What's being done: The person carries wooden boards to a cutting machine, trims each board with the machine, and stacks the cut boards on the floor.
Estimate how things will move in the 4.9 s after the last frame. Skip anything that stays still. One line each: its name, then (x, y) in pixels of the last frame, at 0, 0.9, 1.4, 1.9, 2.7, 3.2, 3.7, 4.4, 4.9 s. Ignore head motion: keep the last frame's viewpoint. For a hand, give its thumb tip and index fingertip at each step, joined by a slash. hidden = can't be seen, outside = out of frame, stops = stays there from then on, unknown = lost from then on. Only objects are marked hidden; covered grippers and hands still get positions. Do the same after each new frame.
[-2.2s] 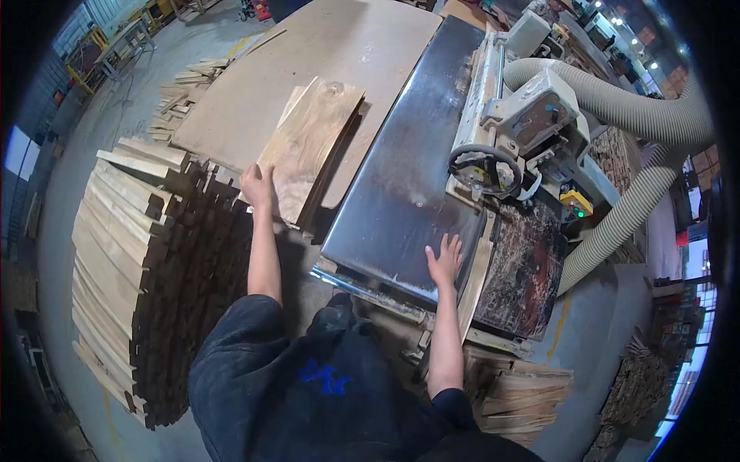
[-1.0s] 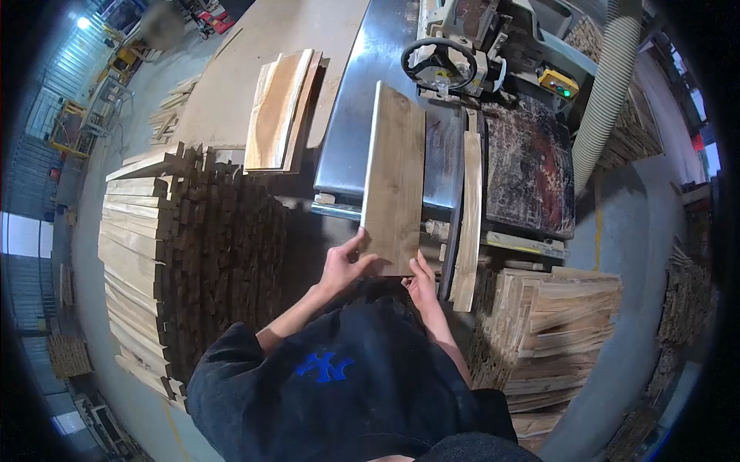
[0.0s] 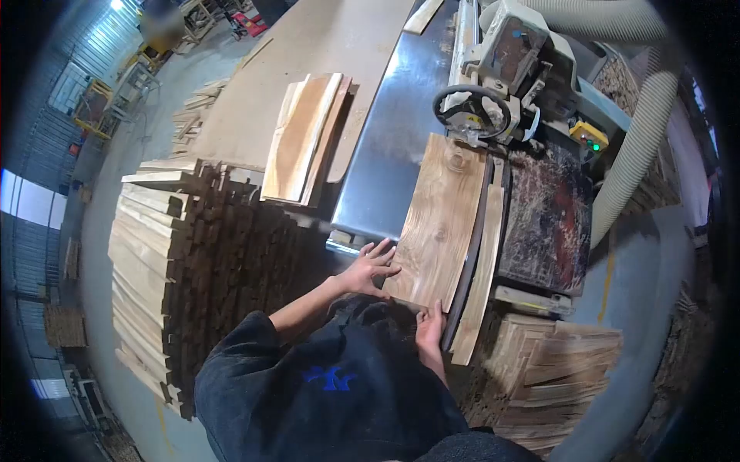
wide knotty brown board: (439, 222) (428, 84) outside stops
pale grained narrow plank: (423, 15) (400, 31) (403, 57) (405, 158) (493, 226) (468, 153) (458, 123) hidden hidden
thin pale wood strip: hidden hidden hidden hidden hidden (398, 56) (397, 42) (412, 179) (426, 255)
left hand: (386, 298)/(399, 268) (405, 84)/(397, 74) (410, 123)/(402, 105) (408, 252)/(406, 224) (443, 267)/(454, 239) (453, 212)/(462, 188) (386, 90)/(379, 84) (412, 229)/(403, 206) (418, 244)/(438, 245)
right hand: (439, 300)/(433, 298) (469, 196)/(454, 208) (465, 119)/(466, 137) (621, 268)/(547, 174) (634, 415)/(621, 356) (468, 196)/(465, 197) (432, 182)/(463, 175) (408, 252)/(421, 230) (397, 328)/(414, 299)

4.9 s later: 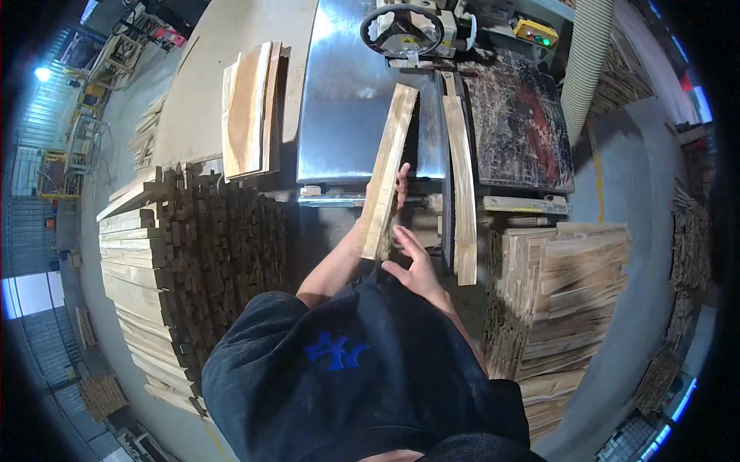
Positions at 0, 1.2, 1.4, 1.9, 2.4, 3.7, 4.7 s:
wide knotty brown board: outside outside outside outside outside (252, 16) (324, 147)
thin pale wood strip: (388, 171) (411, 83) (417, 83) (420, 71) hidden hidden hidden
whitish tapered narrow plank: hidden (312, 27) (312, 24) (358, 77) (418, 146) (422, 86) hidden
left hand: (385, 171)/(406, 166) (403, 73)/(398, 63) (339, 61)/(324, 46) (361, 138)/(354, 134) (421, 178)/(416, 156) (319, 76)/(311, 69) (380, 233)/(383, 191)
right hand: (387, 260)/(396, 225) (426, 123)/(411, 136) (426, 106)/(411, 121) (384, 123)/(392, 125) (405, 229)/(404, 230) (419, 92)/(415, 107) (423, 213)/(425, 210)

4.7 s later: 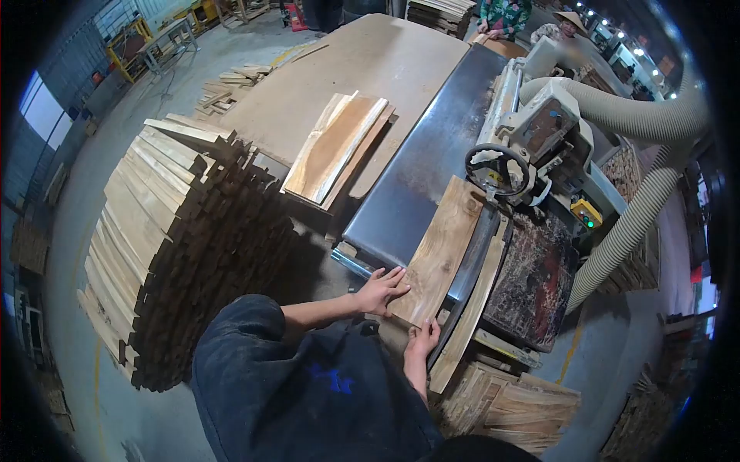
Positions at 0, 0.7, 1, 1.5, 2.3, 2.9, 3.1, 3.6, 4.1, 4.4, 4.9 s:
wide knotty brown board: (441, 251) (461, 224) (464, 211) (476, 211) (467, 255) (467, 264) (464, 264) (460, 264) (433, 279) (425, 296) (463, 260)
left hand: (388, 317)/(410, 286) (419, 288)/(438, 260) (430, 266)/(447, 240) (433, 264)/(448, 239) (400, 320)/(419, 294) (400, 318)/(419, 293) (395, 317)/(418, 292) (402, 315)/(416, 285) (368, 326)/(378, 292) (356, 342)/(367, 312) (414, 305)/(421, 267)
right hand: (428, 318)/(430, 317) (452, 293)/(436, 297) (459, 275)/(446, 279) (460, 273)/(442, 278) (429, 327)/(420, 331) (430, 322)/(423, 330) (427, 322)/(420, 328) (420, 324)/(413, 338) (390, 346)/(386, 356) (376, 366)/(374, 370) (432, 328)/(425, 323)

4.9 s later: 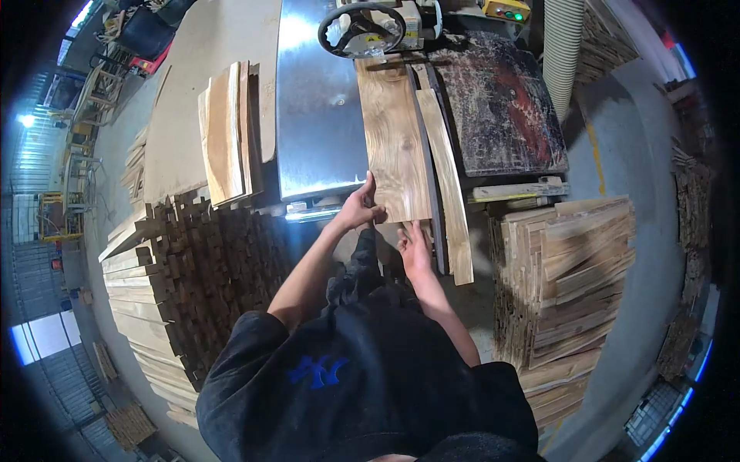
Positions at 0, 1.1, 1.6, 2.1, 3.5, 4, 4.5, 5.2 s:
wide knotty brown board: (393, 139) (381, 87) (377, 74) stops
orange-brown board with pale edges: (223, 133) (223, 133) (233, 140) (341, 167) (395, 131) (387, 99) (387, 84) hidden
wide pinkish-tan board: hidden hidden (232, 135) (232, 135) (232, 135) (232, 135) (233, 131) (282, 179)
left hand: (385, 213)/(368, 172) (320, 97)/(316, 75) (262, 164)/(231, 145) (345, 213)/(318, 191) (389, 165)/(368, 150) (364, 93)/(357, 85) (224, 137)/(209, 141) (298, 204)/(271, 198)
right hand: (419, 222)/(412, 221) (405, 114)/(396, 129) (390, 87)/(385, 96) (385, 230)/(377, 231) (410, 208)/(398, 229) (401, 132)/(397, 147) (393, 91)/(388, 106) (326, 236)/(324, 208)

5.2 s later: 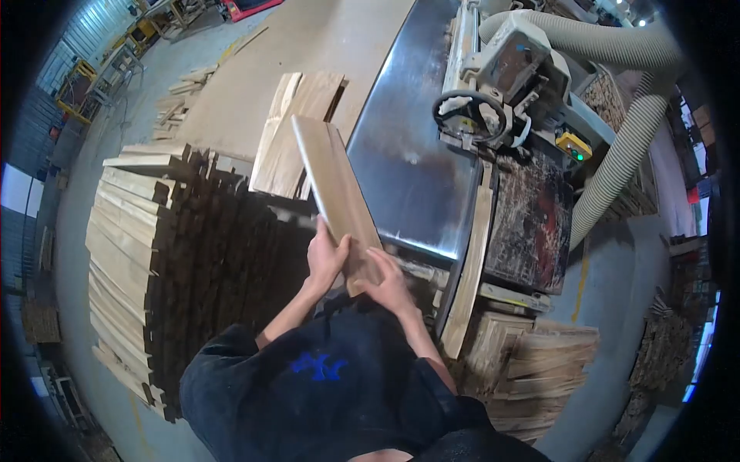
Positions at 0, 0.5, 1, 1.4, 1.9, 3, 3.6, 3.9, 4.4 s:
wide knotty brown board: (453, 153) (453, 153) (453, 153) (453, 153) (453, 153) (451, 225) (461, 181) (460, 169) (460, 153)
wide pinkish-tan board: (339, 202) (412, 227) (442, 197) (449, 180) (448, 161) hidden hidden hidden hidden
left hand: (350, 234)/(324, 215) (396, 266)/(386, 239) (437, 206)/(428, 191) (440, 158)/(432, 151) (367, 99)/(355, 86) (458, 232)/(451, 204) (460, 149)/(452, 139) (376, 131)/(372, 112) (329, 155)/(306, 136)
right hand: (365, 275)/(375, 250) (408, 303)/(415, 291) (442, 253)/(430, 260) (456, 214)/(443, 222) (466, 178)/(452, 184) (427, 292)/(415, 299) (447, 210)/(434, 219) (455, 188)/(442, 197) (434, 177)/(428, 184)

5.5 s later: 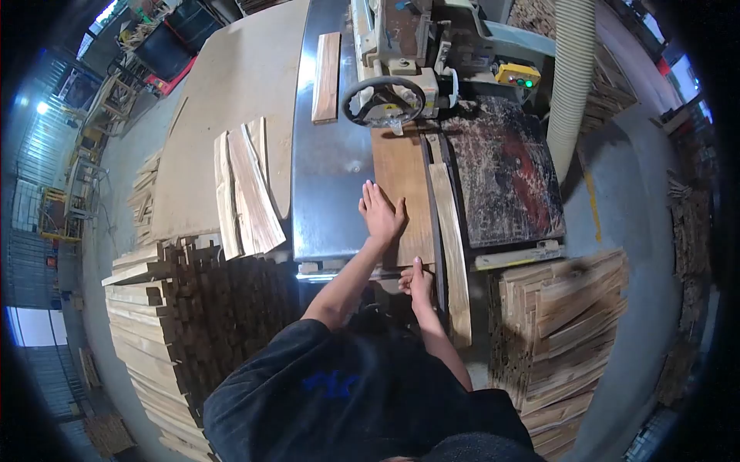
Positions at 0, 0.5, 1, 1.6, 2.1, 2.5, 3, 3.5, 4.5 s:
orange-brown board with pale edges: (327, 77) (327, 77) (327, 78) (373, 203) (413, 216) (412, 180) (408, 162) hidden hidden
wide tan board with orange face: (404, 196) (401, 170) (398, 149) hidden hidden hidden hidden hidden hidden
narrow brown board with white edges: (254, 191) (254, 191) (254, 191) (254, 191) (254, 191) (254, 191) (254, 191) (285, 191) (414, 189)
left hand: (401, 200)/(373, 184) (384, 144)/(364, 135) (341, 119)/(318, 107) (398, 269)/(383, 227) (422, 291)/(420, 232) (419, 225)/(414, 171) (321, 161)/(310, 148) (290, 216)/(266, 198) (408, 195)/(395, 176)
right hand: (418, 258)/(403, 273) (413, 196)/(402, 214) (408, 152)/(399, 171) (412, 236)/(406, 244) outside/(512, 438) (461, 225)/(437, 232) (379, 185)/(407, 165) (362, 197)/(366, 183) (402, 233)/(395, 243)

